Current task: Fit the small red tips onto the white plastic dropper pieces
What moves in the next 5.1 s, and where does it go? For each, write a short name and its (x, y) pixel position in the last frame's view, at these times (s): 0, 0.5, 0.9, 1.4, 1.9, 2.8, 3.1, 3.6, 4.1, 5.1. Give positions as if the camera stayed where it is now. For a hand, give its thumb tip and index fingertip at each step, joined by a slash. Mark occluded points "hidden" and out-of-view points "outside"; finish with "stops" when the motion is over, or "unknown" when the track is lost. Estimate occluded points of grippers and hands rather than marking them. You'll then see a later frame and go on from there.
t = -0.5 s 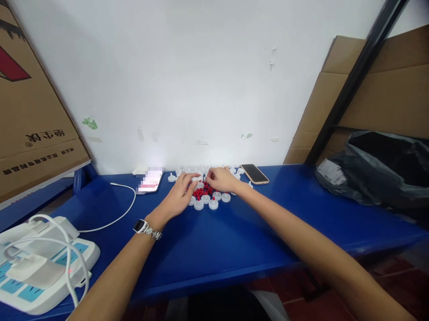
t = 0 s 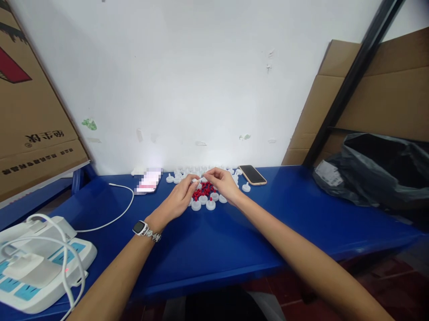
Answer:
white plastic dropper piece: (196, 181) (196, 181) (198, 179) (211, 177) (219, 187) hidden hidden hidden hidden hidden
white plastic dropper piece: hidden hidden hidden hidden hidden (214, 180) (202, 177) (200, 180) (201, 176) (206, 174)
left hand: (198, 182)/(201, 181) (198, 182)/(201, 179) (198, 179)/(203, 174) (199, 178)/(201, 168) (204, 183)/(207, 186) (209, 185)/(207, 180) (207, 181)/(205, 175) (204, 184)/(204, 177) (204, 179)/(205, 171) (211, 178)/(211, 167)
right hand: (203, 175)/(205, 177) (203, 173)/(206, 182) (204, 174)/(204, 185) (212, 171)/(215, 180) (222, 186)/(222, 187) (213, 175)/(216, 178) (206, 169)/(206, 178) (212, 186)/(213, 187) (208, 179)/(210, 178) (212, 165)/(214, 178)

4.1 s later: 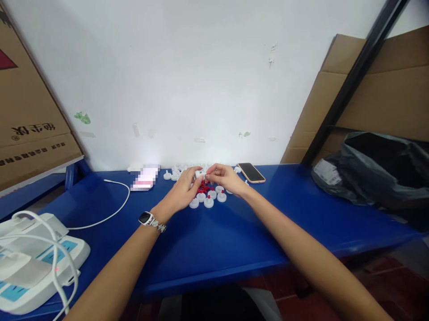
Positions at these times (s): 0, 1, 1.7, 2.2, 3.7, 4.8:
white plastic dropper piece: (199, 174) (205, 171) (216, 185) (218, 179) hidden hidden
small red tip: (206, 175) hidden (216, 179) hidden hidden hidden
left hand: (203, 177)/(203, 168) (210, 175)/(210, 164) (207, 180)/(207, 178) (207, 180)/(208, 180) (201, 179)/(202, 172) (206, 176)/(207, 165)
right hand: (206, 177)/(208, 175) (211, 163)/(212, 176) (214, 179)/(215, 180) (218, 174)/(218, 173) (209, 185)/(209, 185) (209, 167)/(214, 177)

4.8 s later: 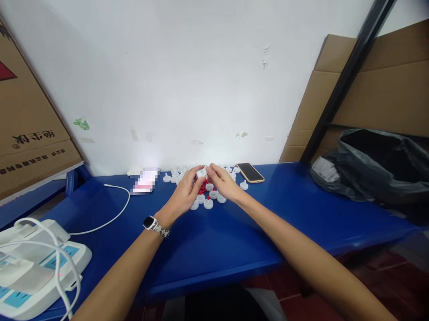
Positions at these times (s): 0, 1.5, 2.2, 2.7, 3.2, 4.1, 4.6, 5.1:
left hand: (203, 177)/(205, 167) (201, 179)/(201, 177) (199, 179)/(200, 174) (199, 178)/(201, 173) (198, 176)/(200, 170) (198, 172)/(201, 164) (195, 175)/(197, 176) (196, 175)/(199, 178)
right hand: (206, 168)/(212, 178) (210, 172)/(211, 173) (206, 178)/(211, 178) (207, 169)/(207, 173) (201, 169)/(206, 175) (202, 166)/(205, 179) (211, 172)/(211, 173) (209, 174)/(209, 175)

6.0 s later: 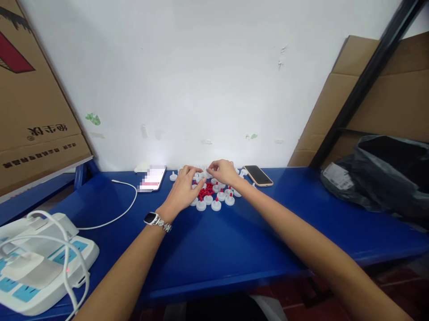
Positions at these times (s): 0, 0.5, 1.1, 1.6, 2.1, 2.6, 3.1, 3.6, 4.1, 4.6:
left hand: (205, 180)/(204, 174) (206, 178)/(207, 175) (208, 177)/(210, 176) (207, 176)/(210, 172) (206, 171)/(210, 168) (200, 167)/(203, 160) (194, 171)/(197, 175) (191, 170)/(194, 175) (204, 180)/(203, 173) (204, 179)/(205, 171)
right hand: (208, 170)/(209, 174) (213, 192)/(212, 190) (213, 173)/(212, 170) (211, 170)/(215, 174) (210, 170)/(215, 180) (210, 166)/(211, 175) (208, 174)/(209, 176) (198, 175)/(202, 174) (208, 169)/(207, 178) (211, 194)/(211, 194)

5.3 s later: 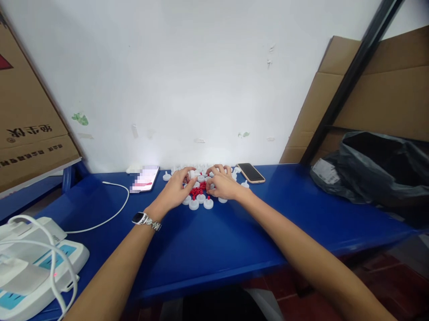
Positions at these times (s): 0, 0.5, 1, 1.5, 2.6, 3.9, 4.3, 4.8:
white plastic dropper piece: (193, 174) (198, 175) (200, 171) (203, 182) hidden hidden hidden hidden
left hand: (197, 178)/(198, 171) (201, 178)/(201, 171) (205, 175)/(205, 168) (194, 175)/(195, 173) (180, 173)/(184, 175) (189, 178)/(188, 172) stops
right hand: (208, 192)/(209, 191) (203, 170)/(205, 173) (207, 164)/(209, 176) (209, 179)/(209, 182) (202, 177)/(202, 179) (192, 177)/(191, 177) (200, 181)/(202, 180) (198, 177)/(199, 177)

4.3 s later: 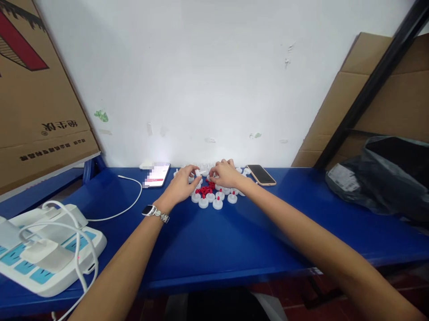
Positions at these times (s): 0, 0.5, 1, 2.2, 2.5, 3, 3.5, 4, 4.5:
white plastic dropper piece: (198, 172) (199, 172) (209, 171) (198, 181) (198, 181) hidden hidden hidden hidden
small red tip: hidden hidden hidden hidden hidden hidden (211, 183) (215, 168) (212, 169)
left hand: (201, 176)/(200, 171) (201, 175)/(200, 170) (212, 174)/(211, 169) (199, 172)/(199, 172) (197, 171)/(198, 173) (204, 176)/(202, 168) (204, 171)/(209, 170) (205, 169)/(210, 169) (205, 168)/(210, 168)
right hand: (210, 179)/(211, 179) (208, 176)/(209, 176) (217, 167)/(216, 170) (206, 173)/(207, 176) (204, 168)/(206, 170) (205, 165)/(206, 170) (214, 185)/(215, 186) (214, 165)/(216, 170) (212, 167)/(215, 172)

